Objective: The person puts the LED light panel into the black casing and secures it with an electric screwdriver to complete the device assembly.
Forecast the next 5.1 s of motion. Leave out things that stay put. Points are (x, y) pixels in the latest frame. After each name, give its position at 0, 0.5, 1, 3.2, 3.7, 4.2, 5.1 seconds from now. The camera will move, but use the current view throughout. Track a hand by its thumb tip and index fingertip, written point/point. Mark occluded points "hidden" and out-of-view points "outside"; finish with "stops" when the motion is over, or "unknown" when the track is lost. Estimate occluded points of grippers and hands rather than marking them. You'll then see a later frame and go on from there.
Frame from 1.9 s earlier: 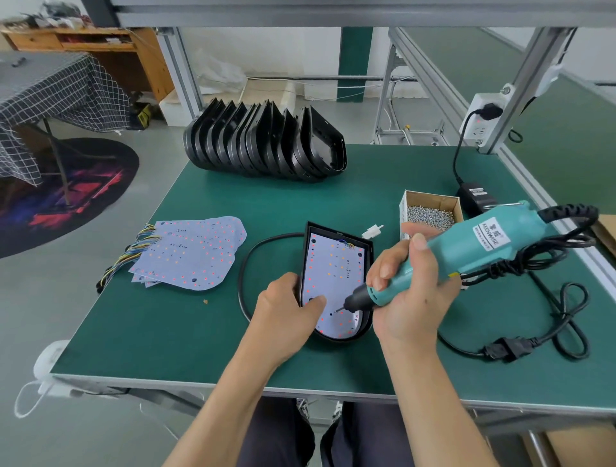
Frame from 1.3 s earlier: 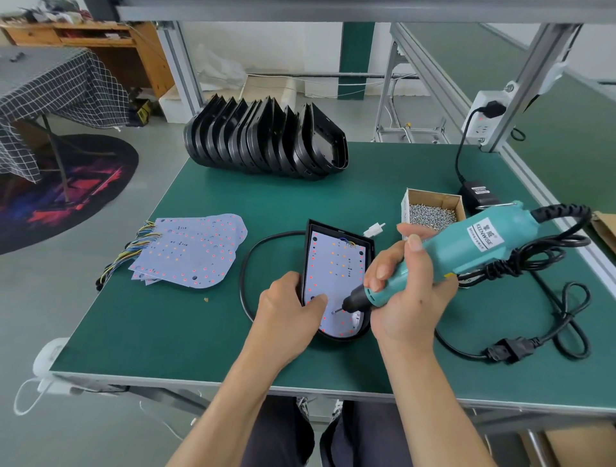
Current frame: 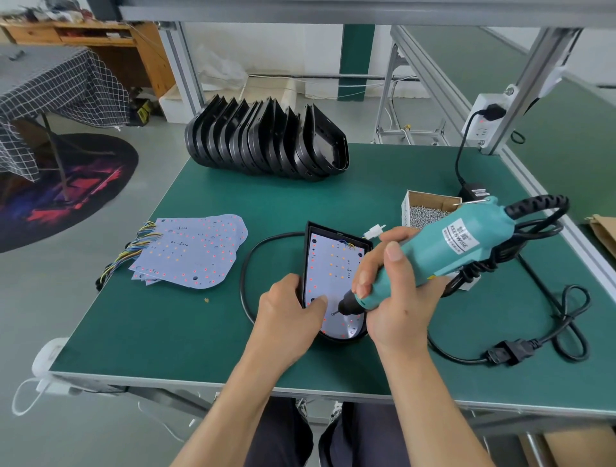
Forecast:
teal electric screwdriver: (433, 252) (508, 273) (576, 293) hidden hidden (465, 198) (417, 189)
black casing with fitted LED panel: (337, 282) (345, 271) (345, 271) (345, 271) (345, 271) (345, 271) (335, 275)
small silver screw: hidden hidden hidden (385, 291) (366, 286) (339, 239) (318, 246)
left hand: (318, 295)/(302, 305) (332, 246)/(326, 248) (425, 244)/(431, 246) (378, 296)/(383, 298) (359, 291)/(362, 288) (302, 252)/(284, 252) (316, 263)/(301, 273)

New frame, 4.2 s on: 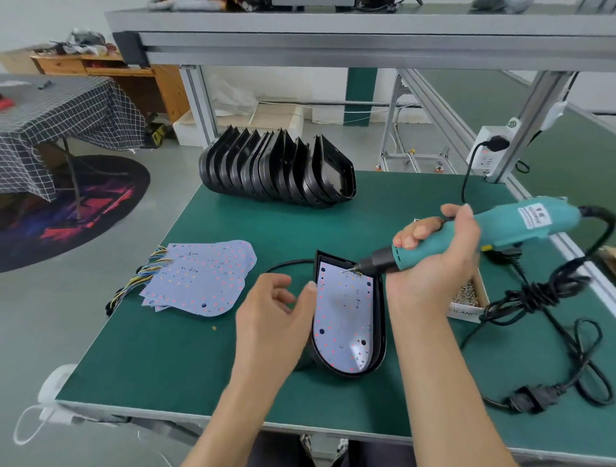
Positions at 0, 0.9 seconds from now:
teal electric screwdriver: (474, 234) (426, 223)
small silver screw: (348, 271) (327, 277)
left hand: (311, 283)/(293, 281) (324, 292)/(310, 302)
right hand: (451, 217)/(444, 219) (398, 207)/(393, 214)

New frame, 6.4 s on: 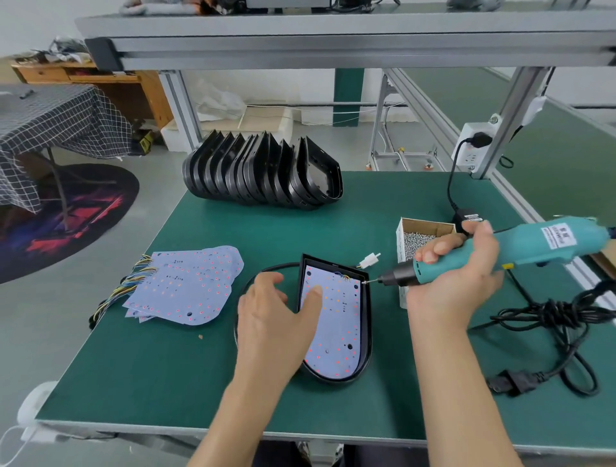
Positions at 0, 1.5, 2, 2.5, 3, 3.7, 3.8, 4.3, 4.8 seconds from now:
teal electric screwdriver: (501, 250) (449, 243) (447, 244) (451, 241) (429, 257) (385, 304) (385, 304) (412, 341) (412, 341)
black casing with fitted LED panel: (335, 319) (337, 317) (337, 317) (338, 318) (331, 327) (311, 328) (308, 329) (301, 330) (297, 328)
left hand: (313, 285)/(280, 274) (320, 297)/(300, 298) (320, 296)/(300, 297) (322, 297)/(302, 298) (307, 298)/(297, 305) (281, 309)/(265, 318) (278, 312)/(264, 321) (270, 320)/(257, 331) (265, 319)/(259, 335)
right hand: (470, 231)/(470, 231) (418, 227)/(419, 235) (415, 228)/(417, 234) (420, 226)/(416, 233) (404, 232)/(402, 249) (374, 306)/(398, 303) (373, 309)/(396, 301) (367, 280)/(371, 271) (315, 237)/(315, 239)

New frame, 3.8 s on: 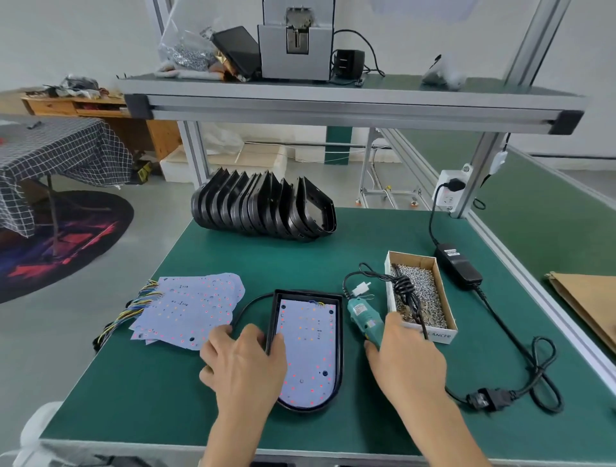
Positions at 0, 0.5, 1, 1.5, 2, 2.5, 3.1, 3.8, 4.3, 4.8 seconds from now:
teal electric screwdriver: (375, 327) (386, 344) stops
black casing with fitted LED panel: (307, 350) (301, 350) (297, 348) (300, 287) (476, 310) outside outside outside hidden hidden
left hand: (278, 335)/(265, 344) (271, 343)/(258, 353) (267, 341)/(261, 356) (264, 285)/(275, 300) (414, 292)/(420, 318) outside outside outside (402, 307)/(423, 302) (293, 314)/(304, 308)
right hand: (364, 333)/(386, 325) (360, 306)/(363, 298) (312, 266)/(312, 268) (386, 250)/(376, 241) (510, 316)/(485, 301) outside outside unknown

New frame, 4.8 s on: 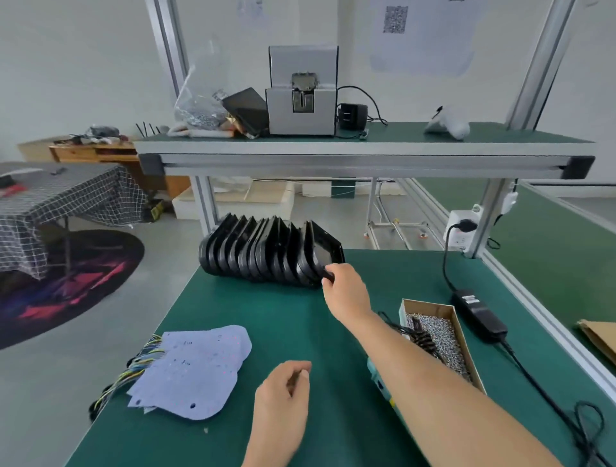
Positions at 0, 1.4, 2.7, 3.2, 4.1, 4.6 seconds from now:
black plastic casing: (326, 250) (310, 404) (303, 417) stops
white LED panel with cable: (191, 372) (191, 372) (44, 342) (65, 295) (368, 317) (325, 344)
left hand: (303, 375)/(314, 370) (268, 414)/(269, 428) (20, 377)/(4, 389) (19, 331)/(4, 364) (65, 364)/(69, 369) (176, 297)/(192, 332)
right hand: (326, 278)/(327, 267) outside (202, 368)/(217, 382) (198, 294)/(178, 333) (337, 288)/(320, 281) (327, 326)/(303, 317)

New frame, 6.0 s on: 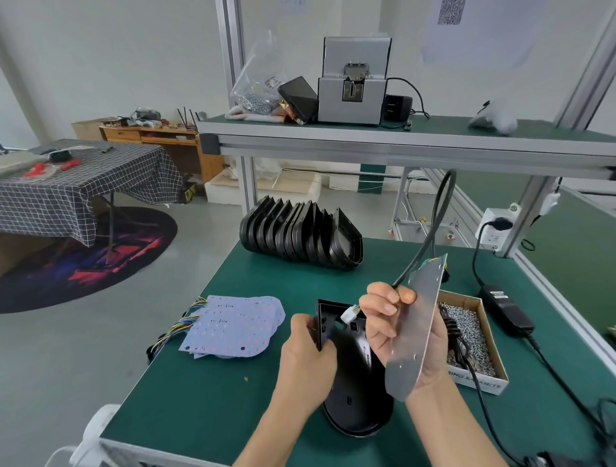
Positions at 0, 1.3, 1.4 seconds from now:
black plastic casing: (354, 371) (318, 337) (317, 332)
white LED panel with cable: (416, 327) (368, 361) (367, 369)
right hand: (392, 282)/(385, 288) (370, 313)/(361, 315) (368, 318)/(357, 322)

